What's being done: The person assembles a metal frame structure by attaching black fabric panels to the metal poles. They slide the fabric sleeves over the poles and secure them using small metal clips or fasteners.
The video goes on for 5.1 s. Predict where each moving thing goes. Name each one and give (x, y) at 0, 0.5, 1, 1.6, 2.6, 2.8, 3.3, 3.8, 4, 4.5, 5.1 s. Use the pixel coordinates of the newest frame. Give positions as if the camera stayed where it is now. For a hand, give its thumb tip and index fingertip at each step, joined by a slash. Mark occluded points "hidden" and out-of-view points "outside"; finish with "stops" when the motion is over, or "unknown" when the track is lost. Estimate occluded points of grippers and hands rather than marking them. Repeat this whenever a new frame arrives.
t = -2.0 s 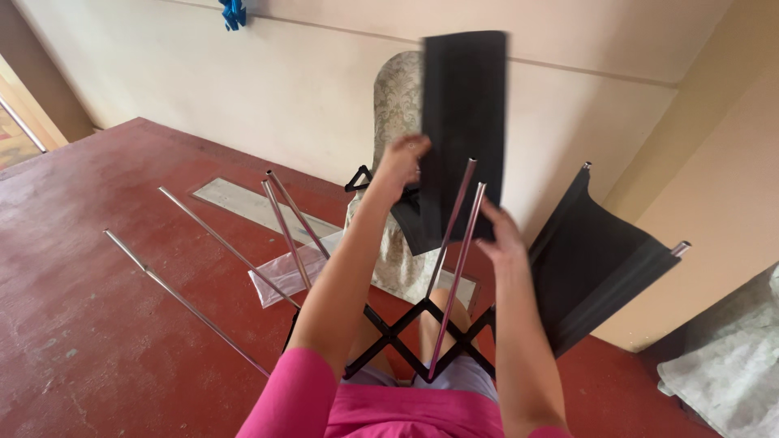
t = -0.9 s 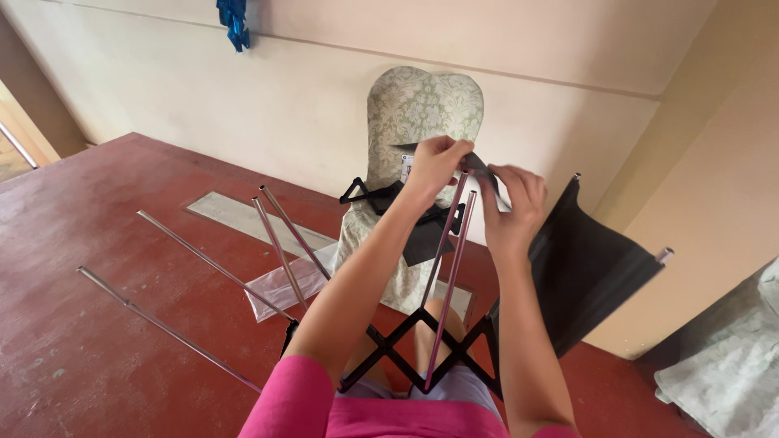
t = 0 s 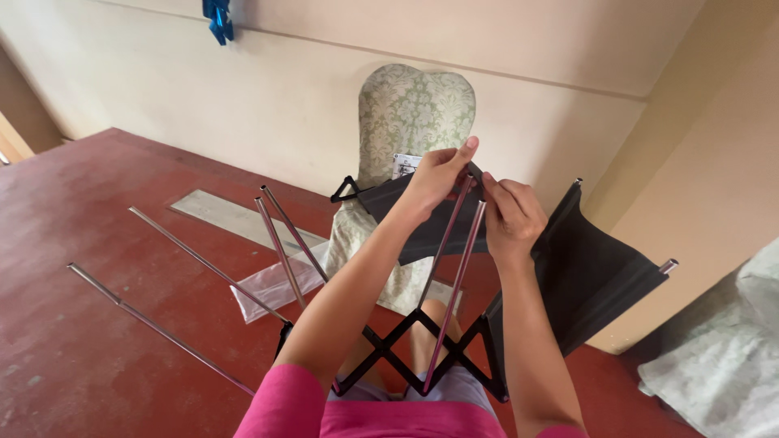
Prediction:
black fabric panel: (438, 223) (454, 227) (450, 235) (449, 237) (528, 153) (545, 152) (562, 145) (552, 156) (549, 158) stops
left hand: (473, 141)/(470, 173) (484, 147)/(486, 177) (493, 155)/(491, 172) (487, 167)/(487, 168) (509, 142)/(490, 150) (501, 133)/(492, 146) (490, 157)/(492, 149) (480, 190)/(487, 151) (481, 189)/(484, 153) stops
right hand: (488, 184)/(490, 177) (507, 187)/(502, 175) (511, 182)/(516, 177) (503, 190)/(508, 182) (537, 182)/(522, 173) (546, 172)/(563, 151) (565, 156)/(591, 136) (549, 164)/(567, 146) (546, 166)/(562, 150) stops

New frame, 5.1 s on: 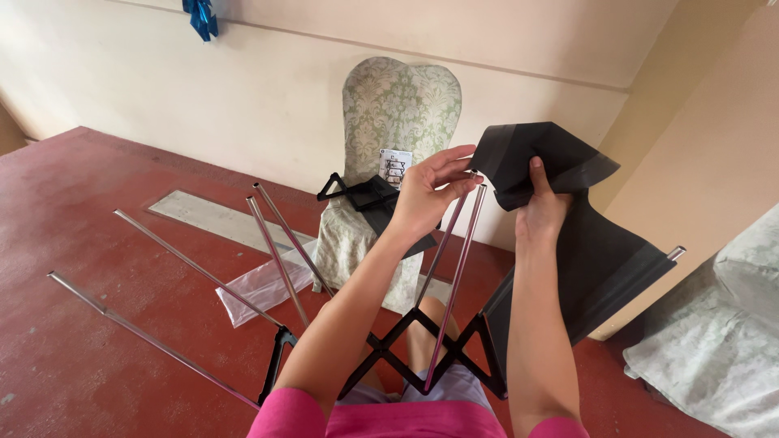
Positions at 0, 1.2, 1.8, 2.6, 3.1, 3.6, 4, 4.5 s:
black fabric panel: (538, 153) (529, 153) (519, 163) (502, 169) (511, 152) (537, 131) (537, 142) (512, 155)
left hand: (473, 184)/(475, 150) (476, 176)/(470, 144) (489, 145)/(484, 127) (479, 132)/(477, 113) (467, 153)/(458, 114) (469, 170)/(471, 155) (467, 178)/(485, 170) (473, 172)/(469, 149)
right hand: (535, 159)/(550, 143) (530, 160)/(545, 142) (518, 165)/(528, 148) (500, 169)/(503, 156) (515, 152)/(524, 136) (538, 136)/(554, 117) (536, 145)/(547, 128) (525, 155)/(533, 148)

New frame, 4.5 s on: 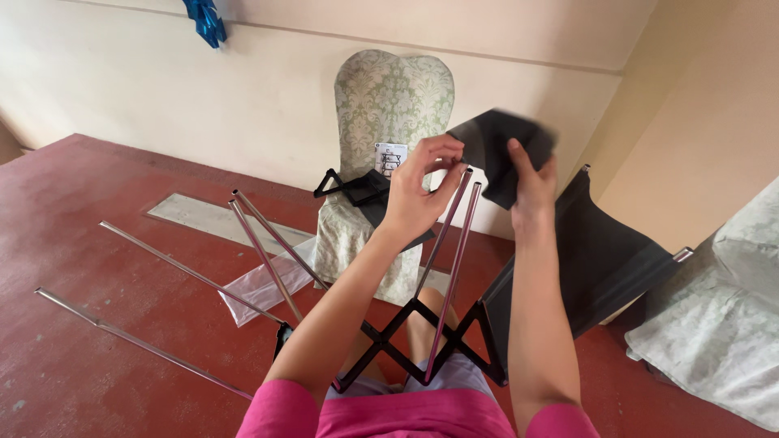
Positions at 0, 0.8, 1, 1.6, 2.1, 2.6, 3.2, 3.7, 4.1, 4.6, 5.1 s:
black fabric panel: (502, 146) (447, 214) (447, 214) (432, 216) (484, 145) (465, 141) (454, 138) (455, 139) (458, 144) (441, 155) (443, 161)
left hand: (461, 165)/(456, 142) (462, 164)/(465, 130) (461, 164)/(466, 147) (434, 137)/(447, 187) (471, 113)/(474, 123) (450, 114)/(461, 127) (433, 114)/(446, 126) (437, 120)/(452, 132) (441, 123)/(456, 137) (465, 158)/(461, 151) (441, 162)/(436, 145)
right hand: (516, 146)/(523, 137) (474, 164)/(473, 155) (474, 163)/(473, 155) (466, 170)/(470, 167) (469, 170)/(470, 166) (462, 171)/(463, 164) (457, 164)/(453, 153) (465, 163)/(460, 153) (470, 168)/(466, 160) (469, 183)/(470, 176) (554, 191)/(480, 168)

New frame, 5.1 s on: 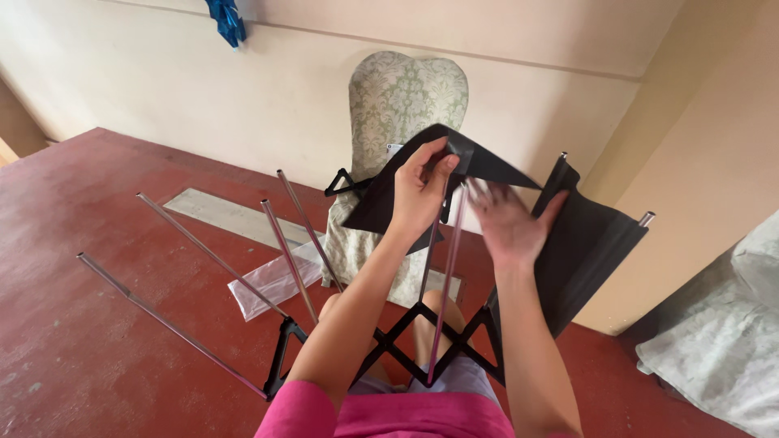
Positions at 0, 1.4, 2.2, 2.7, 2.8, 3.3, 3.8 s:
black fabric panel: (456, 158) (545, 151) (533, 163) stops
left hand: (454, 159)/(450, 142) (456, 201)/(451, 186) (499, 211)/(517, 212) (502, 213)/(516, 211) stops
right hand: (565, 192)/(492, 167) (571, 122)/(596, 132) (550, 142)/(578, 140) (545, 149)/(567, 144) (545, 149)/(566, 145) (544, 153)/(563, 148) (550, 161)/(562, 149)

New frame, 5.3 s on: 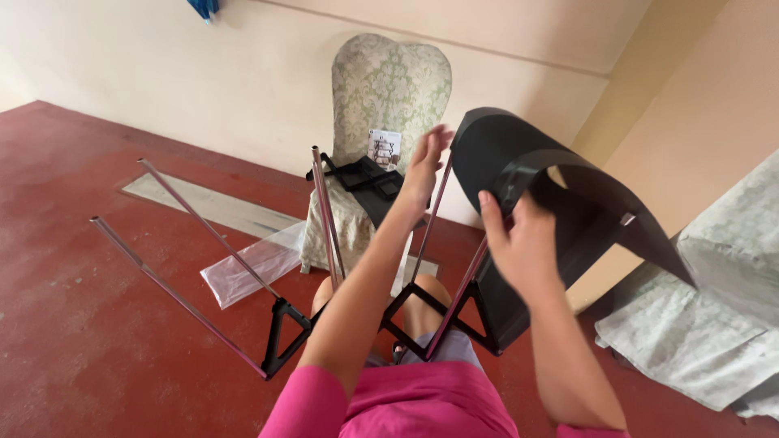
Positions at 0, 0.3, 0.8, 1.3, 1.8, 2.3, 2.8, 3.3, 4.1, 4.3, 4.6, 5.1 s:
folding rack frame with metal poles: (383, 320) (385, 319) (380, 321) (382, 317) (382, 319) (381, 319) (376, 316) (371, 323) (369, 321) (370, 320) (371, 325) (362, 331)
black fabric panel: (536, 164) (533, 180) (518, 143) (525, 93) (522, 91) (488, 133) (447, 221) (439, 226) (438, 229) (442, 230) (439, 223) (419, 248)
left hand: (436, 138)/(447, 133) (447, 147)/(463, 151) (429, 166)/(445, 169) (434, 181)/(444, 191) (437, 153)/(451, 155) (424, 193)/(440, 195) (409, 243)/(424, 248) (404, 241)/(418, 248) (404, 263)/(412, 265) (403, 263)/(410, 269) (398, 268)/(408, 271) (399, 254)/(406, 251)
right hand: (485, 197)/(494, 192) (477, 219)/(481, 240) (574, 162)/(642, 139) (619, 96)/(569, 53) (458, 177)/(519, 124) (448, 268)/(486, 233) (419, 322)/(434, 295) (419, 329)/(427, 304) (419, 323)/(419, 322) (419, 328)/(418, 324) (450, 294)/(435, 283) (411, 195)/(410, 190)

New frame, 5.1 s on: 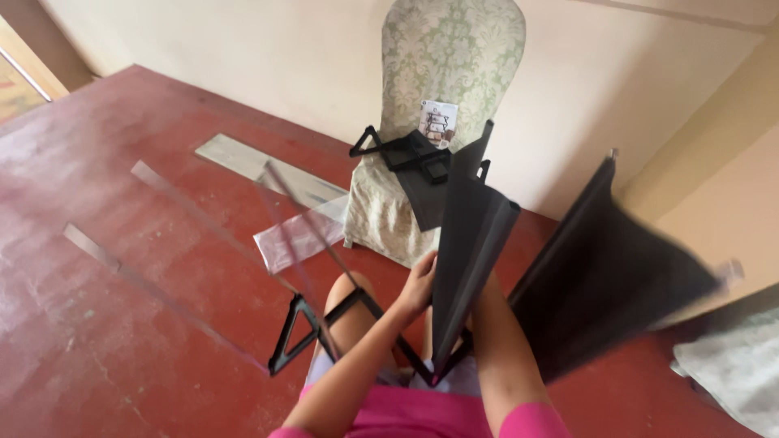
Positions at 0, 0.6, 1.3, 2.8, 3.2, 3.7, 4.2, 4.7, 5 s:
folding rack frame with metal poles: (396, 335) (398, 354) (398, 324) (384, 410) stops
black fabric panel: (469, 249) (466, 249) (486, 235) outside stops
black fabric panel: (425, 197) (424, 195) (442, 150) (458, 122) (376, 172) (395, 239) (425, 204) (423, 242) (426, 247)
left hand: (442, 259)/(451, 254) (445, 287)/(447, 271) (446, 248)/(447, 239) (415, 259)/(389, 173) (442, 345)/(382, 234) (357, 245)/(362, 197) (369, 253)/(380, 235) (391, 289)/(365, 246) (382, 263)/(372, 234)
right hand: (462, 189)/(463, 181) (446, 174)/(449, 166) (462, 136)/(457, 133) (458, 223)/(458, 201) (441, 263)/(442, 218) (455, 281)/(455, 243) (472, 249)/(473, 250) (452, 263)/(448, 254) (446, 269)/(440, 257)

